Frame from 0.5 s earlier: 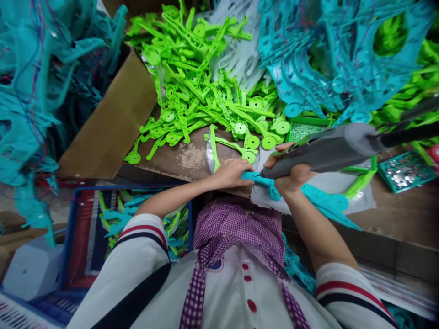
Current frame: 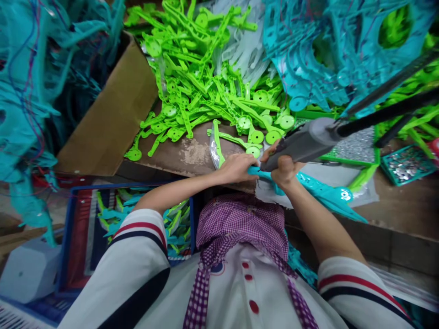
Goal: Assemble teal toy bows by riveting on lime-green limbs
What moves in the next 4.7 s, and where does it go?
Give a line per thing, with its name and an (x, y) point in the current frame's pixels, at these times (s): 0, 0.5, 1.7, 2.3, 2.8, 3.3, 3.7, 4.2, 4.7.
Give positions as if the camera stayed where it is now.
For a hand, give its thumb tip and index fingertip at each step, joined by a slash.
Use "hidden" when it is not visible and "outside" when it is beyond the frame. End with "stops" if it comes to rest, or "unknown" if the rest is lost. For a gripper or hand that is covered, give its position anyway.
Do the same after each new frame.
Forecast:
grey electric screwdriver: (303, 145) outside (434, 104) outside outside outside (409, 161) (438, 148) (436, 97)
teal toy bow with lime-green limbs: (277, 181) (283, 178) (292, 179) (285, 183) (285, 183) (288, 183) (281, 179) stops
left hand: (257, 177)/(257, 168) (256, 177)/(257, 167) (267, 155)/(262, 148) (305, 176)/(306, 165) (311, 174)/(310, 174) (304, 181)/(307, 170) (268, 180)/(273, 169) stops
right hand: (280, 158)/(268, 154) (409, 104)/(367, 113) (420, 103)/(387, 111) outside/(408, 139) outside/(415, 140) outside/(398, 152) (376, 169)/(351, 153) (429, 157)/(364, 147) (412, 104)/(384, 110)

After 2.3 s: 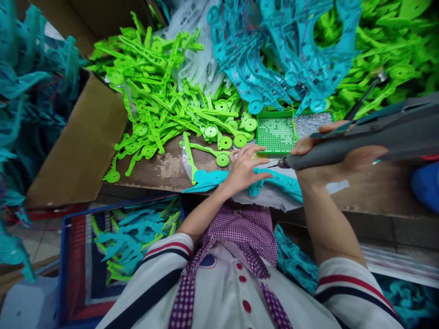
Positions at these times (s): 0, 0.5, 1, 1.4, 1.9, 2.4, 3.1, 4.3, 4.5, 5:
grey electric screwdriver: (370, 139) (382, 138) (386, 146) (336, 153) (356, 138) (354, 91) hidden (362, 156) (368, 156) (380, 139)
left hand: (271, 175)/(270, 164) (276, 172)/(275, 173) (271, 180)/(273, 169) (243, 183)/(246, 171) (243, 184)/(246, 171) (244, 185)/(245, 172) (244, 184)/(246, 172) (244, 184)/(245, 171) (244, 184)/(245, 171) (276, 176)/(276, 180)
right hand: (387, 143)/(327, 134) (389, 145)/(328, 136) (369, 161)/(326, 146) (311, 163)/(297, 150) (346, 148)/(307, 142) (335, 100)/(322, 106) unknown

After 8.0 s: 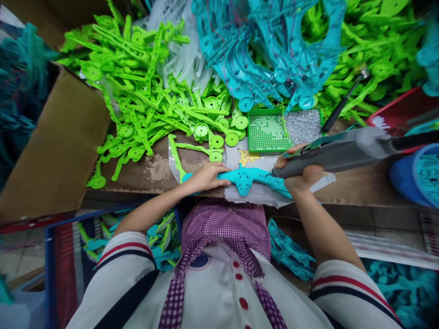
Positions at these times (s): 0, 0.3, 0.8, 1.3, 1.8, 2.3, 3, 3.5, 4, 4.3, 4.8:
grey electric screwdriver: (333, 154) (331, 156) (317, 159) (274, 121) (216, 61) stops
teal toy bow with lime-green limbs: (243, 179) (243, 180) (242, 178) (244, 181) (251, 183) (247, 182) (250, 184) (247, 183) (246, 181) (245, 181) (260, 191)
left hand: (230, 184)/(233, 172) (230, 183)/(233, 172) (230, 183)/(233, 172) (230, 183)/(231, 171) (276, 184)/(274, 175) (307, 189)/(289, 188) (311, 190)/(298, 183) (304, 188)/(289, 181) (306, 188)/(292, 181) (304, 187)/(292, 180) (324, 211)/(300, 194)
right hand: (314, 169)/(283, 148) (308, 170)/(279, 149) (297, 172)/(283, 159) (262, 134)/(264, 125) (330, 168)/(326, 173) (328, 171)/(323, 180) (324, 200)/(305, 197) (310, 194)/(298, 196) (303, 192)/(294, 192) (310, 196)/(298, 196) (337, 168)/(321, 167)

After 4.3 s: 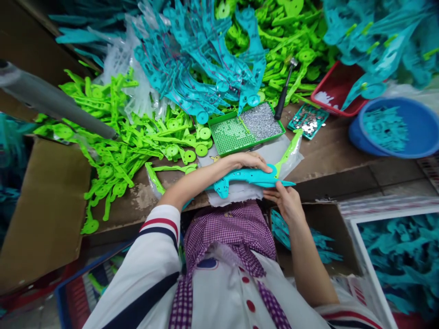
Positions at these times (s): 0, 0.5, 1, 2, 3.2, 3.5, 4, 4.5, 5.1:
grey electric screwdriver: (55, 102) (55, 102) (55, 102) (55, 102) (55, 102) (55, 102) (55, 102) (247, 65) (265, 89)
teal toy bow with lime-green limbs: (222, 185) (222, 193) (229, 199) (235, 205) (218, 190) hidden hidden hidden (218, 191)
left hand: (273, 174)/(263, 171) (284, 193)/(266, 183) (287, 215)/(271, 198) (279, 221)/(275, 211) (269, 181)/(259, 179) unknown
right hand: (279, 181)/(275, 183) (284, 152)/(278, 154) (310, 258)/(284, 224) (289, 217)/(268, 223) (288, 152)/(292, 153) (258, 121)/(255, 108) (59, 151)/(74, 117) (212, 81)/(218, 93) (249, 93)/(246, 104)

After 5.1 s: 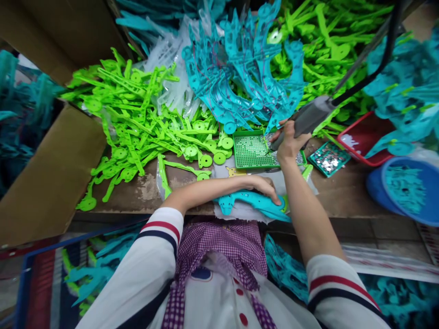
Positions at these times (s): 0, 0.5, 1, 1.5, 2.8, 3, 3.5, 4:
grey electric screwdriver: (305, 120) (303, 120) (410, 217) (364, 210) (317, 133) (303, 126) (299, 125) (297, 128)
left hand: (283, 208)/(270, 200) (283, 207)/(271, 201) (283, 207)/(272, 202) (284, 204)/(271, 200) (227, 206)/(231, 185) (216, 204)/(218, 188) (213, 205)/(214, 192) (299, 221)/(296, 223)
right hand: (290, 119)/(280, 128) (287, 120)/(279, 127) (430, 212)/(360, 174) (332, 211)/(307, 181) (297, 137)/(285, 141) (288, 123)/(278, 129) (291, 125)/(277, 128) (289, 122)/(280, 126)

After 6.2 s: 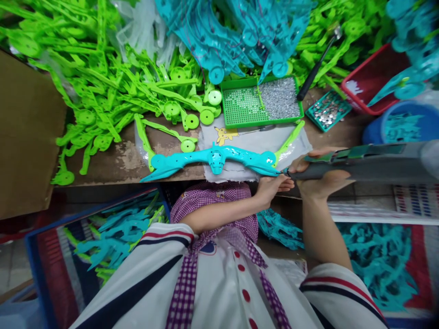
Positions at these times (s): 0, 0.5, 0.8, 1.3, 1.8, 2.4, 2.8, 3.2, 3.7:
grey electric screwdriver: (367, 165) (367, 167) (366, 165) (356, 167) (377, 88) (326, 59) (303, 46) (303, 47) (321, 115)
left hand: (287, 174)/(290, 180) (286, 174)/(290, 180) (287, 173)/(289, 180) (289, 173)/(288, 181) (290, 170)/(288, 177) (216, 171)/(220, 159) (196, 166)/(198, 156) stops
right hand: (344, 177)/(311, 156) (340, 176)/(310, 157) (335, 174)/(308, 162) (319, 179)/(301, 164) (350, 106)/(315, 104) unknown

